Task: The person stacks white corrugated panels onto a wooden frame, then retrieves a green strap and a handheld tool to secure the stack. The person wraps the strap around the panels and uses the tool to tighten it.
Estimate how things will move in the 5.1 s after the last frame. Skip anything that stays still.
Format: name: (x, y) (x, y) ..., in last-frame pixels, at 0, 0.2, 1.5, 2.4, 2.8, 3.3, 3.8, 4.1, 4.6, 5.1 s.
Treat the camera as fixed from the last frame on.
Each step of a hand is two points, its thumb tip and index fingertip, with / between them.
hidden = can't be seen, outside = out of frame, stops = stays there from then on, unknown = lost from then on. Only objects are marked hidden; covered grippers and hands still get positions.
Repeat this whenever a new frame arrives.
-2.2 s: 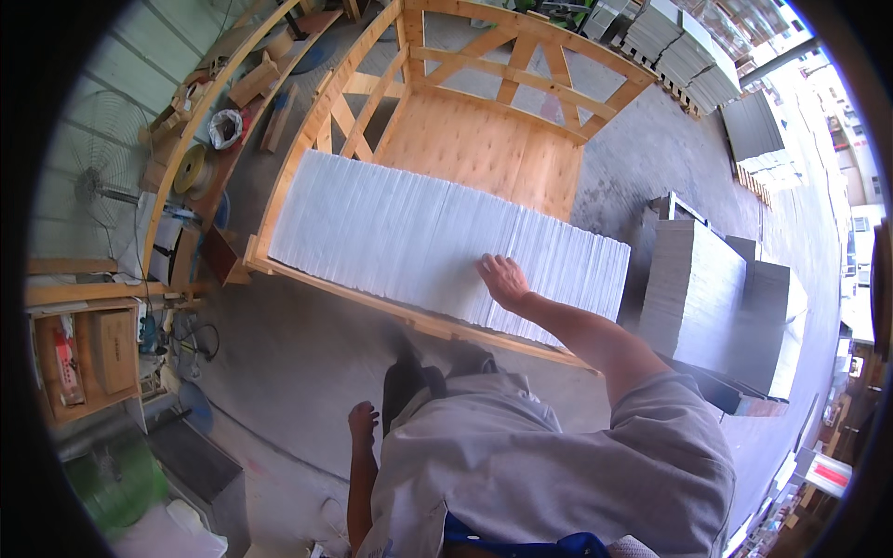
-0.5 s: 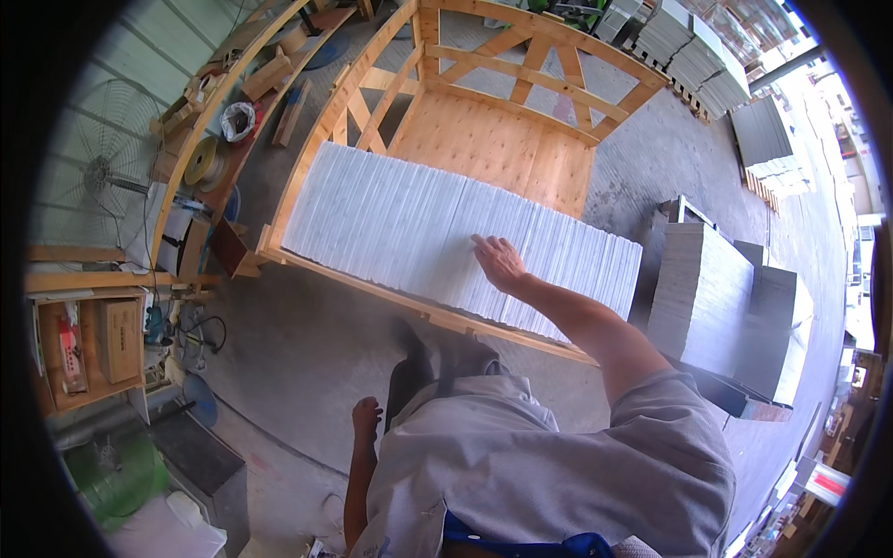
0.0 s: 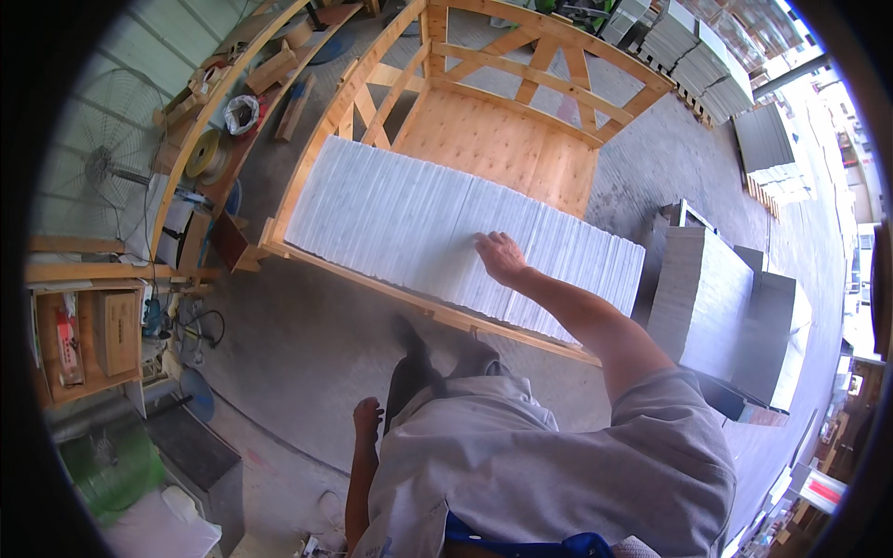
left hand: (373, 399)/(377, 398) (373, 400)/(377, 401) (373, 407)/(377, 408) (370, 405)/(374, 403) (366, 401)/(371, 402) (363, 399)/(368, 401) (356, 391)/(362, 393) (297, 306)/(310, 311) (289, 257)/(304, 258) (289, 249)/(302, 258)
right hand: (483, 251)/(479, 246) (484, 252)/(476, 244) (473, 245)/(467, 240) (458, 242)/(454, 235) (456, 239)/(452, 233) (457, 240)/(443, 228) (444, 235)/(440, 228) (445, 234)/(438, 227) (443, 235)/(431, 223) (427, 226)/(426, 221)

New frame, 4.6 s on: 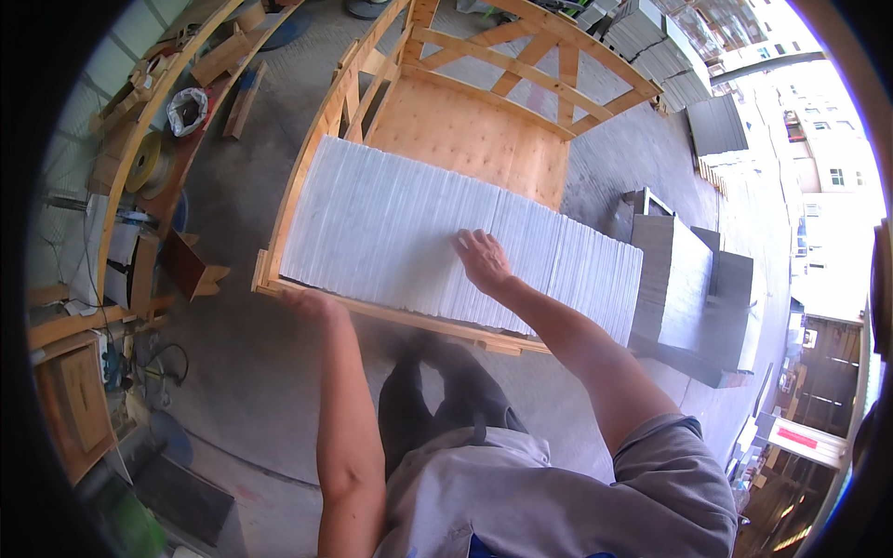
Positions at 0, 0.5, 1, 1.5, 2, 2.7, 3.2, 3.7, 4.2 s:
right hand: (471, 255)/(457, 241) (454, 246)/(451, 239) (454, 245)/(440, 228) (450, 240)/(439, 229) (442, 234)/(433, 227) (433, 228)/(418, 219) (422, 223)/(411, 217) (421, 225)/(403, 214) (410, 220)/(399, 214)

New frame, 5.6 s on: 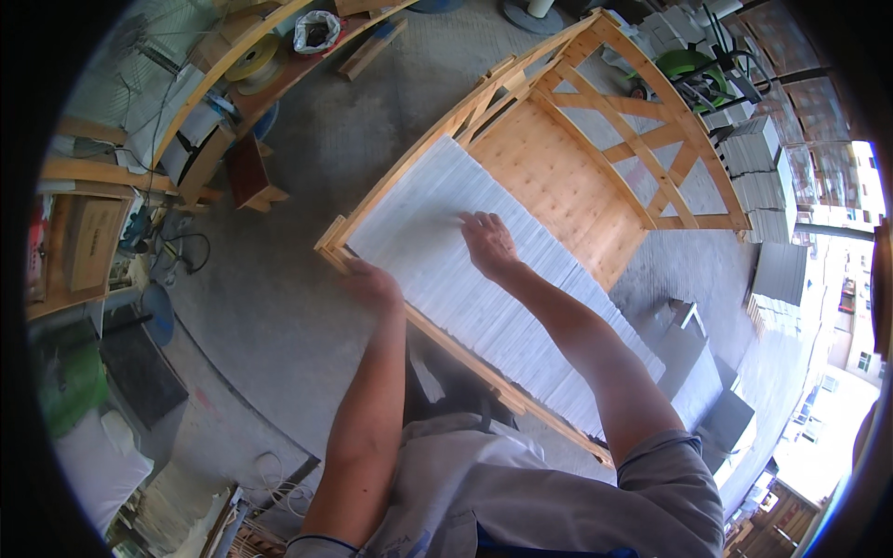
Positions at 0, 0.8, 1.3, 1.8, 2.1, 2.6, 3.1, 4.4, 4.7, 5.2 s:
left hand: (351, 259)/(347, 273) (354, 259)/(349, 274) (355, 261)/(350, 271) (356, 260)/(354, 276) (355, 259)/(353, 272) (358, 262)/(351, 273) (360, 261)/(353, 275) (361, 261)/(352, 273) (368, 267)/(355, 274) (394, 291)/(368, 283)
right hand: (472, 238)/(467, 230) (465, 227)/(455, 215) (456, 219)/(448, 209) (455, 219)/(442, 204) (447, 212)/(441, 203) (442, 206)/(428, 192) (432, 198)/(423, 189) (433, 235)/(436, 207) stops

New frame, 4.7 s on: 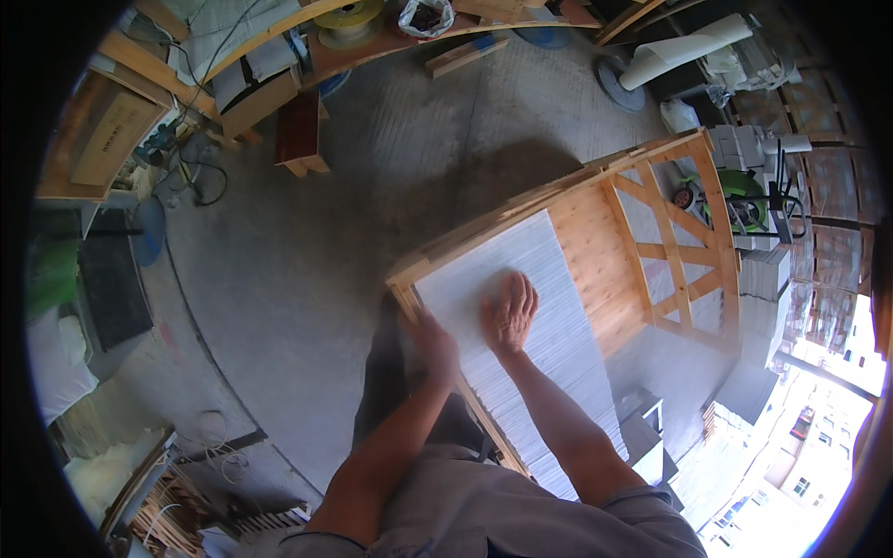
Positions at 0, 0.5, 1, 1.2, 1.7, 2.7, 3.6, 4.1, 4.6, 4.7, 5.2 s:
left hand: (425, 311)/(403, 308) (438, 338)/(411, 319) (435, 350)/(421, 348) (424, 351)/(413, 352) (401, 323)/(392, 323) (397, 262)/(389, 263) (543, 429)/(537, 421) (539, 440)/(544, 418) (532, 439)/(539, 421) (531, 440)/(538, 421) (578, 462)/(587, 443)
right hand: (491, 302)/(510, 275) (493, 303)/(514, 278) (496, 310)/(513, 283) (491, 310)/(510, 284) (476, 312)/(499, 286) (451, 446)/(445, 448) (384, 477)/(376, 471) (399, 515)/(394, 511) (435, 507)/(431, 502) (440, 514)/(436, 509) (461, 530)/(456, 528)

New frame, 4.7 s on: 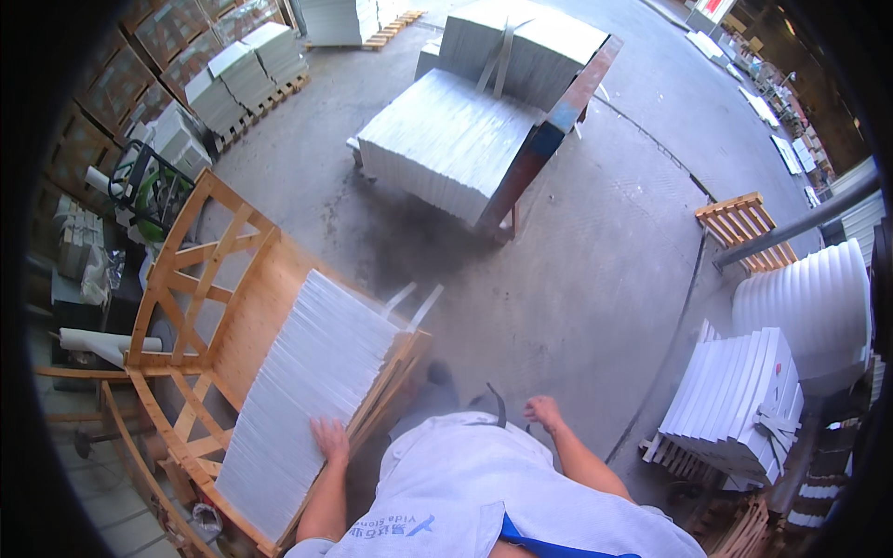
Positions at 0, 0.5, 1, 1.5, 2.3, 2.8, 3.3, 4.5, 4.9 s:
left hand: (335, 420)/(321, 417) (349, 330)/(326, 335) (368, 327)/(330, 333) (368, 331)/(332, 337) (375, 322)/(340, 333) (376, 332)/(342, 343) (373, 335)/(349, 347) (303, 118)/(303, 125) (327, 97)/(326, 103)
right hand: (527, 404)/(526, 405) (545, 368)/(547, 372) (577, 297)/(576, 304) (561, 301)/(560, 307) (539, 264)/(541, 270) (495, 199)/(498, 206) (473, 190)/(477, 196) (393, 163)/(391, 168) (371, 171)/(367, 173)

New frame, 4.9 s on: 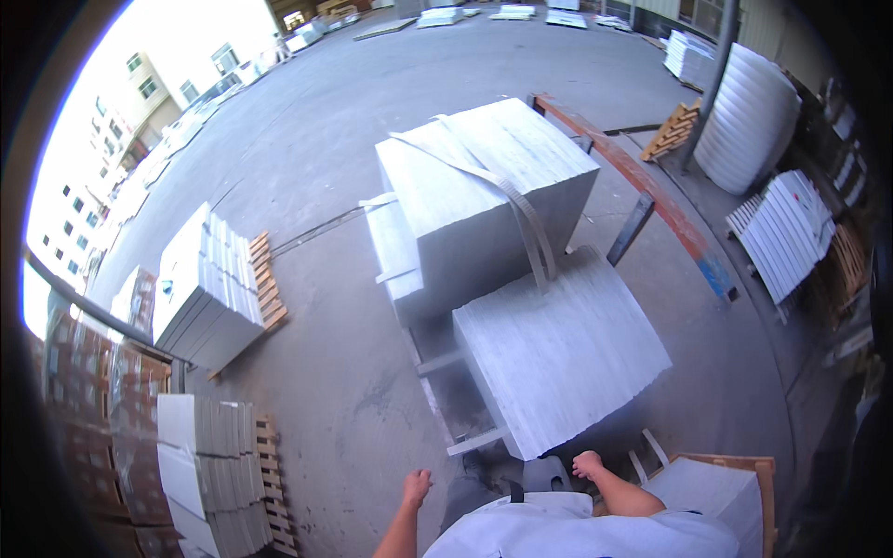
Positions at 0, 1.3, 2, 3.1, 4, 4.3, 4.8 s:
left hand: (427, 471)/(427, 472) (446, 329)/(440, 330) (452, 313)/(448, 312) stops
right hand: (573, 461)/(571, 465) (518, 458)/(521, 465) (518, 456)/(517, 465) (518, 458)/(514, 469) (512, 461)/(509, 470) (513, 461)/(513, 473) (519, 458)/(516, 468)

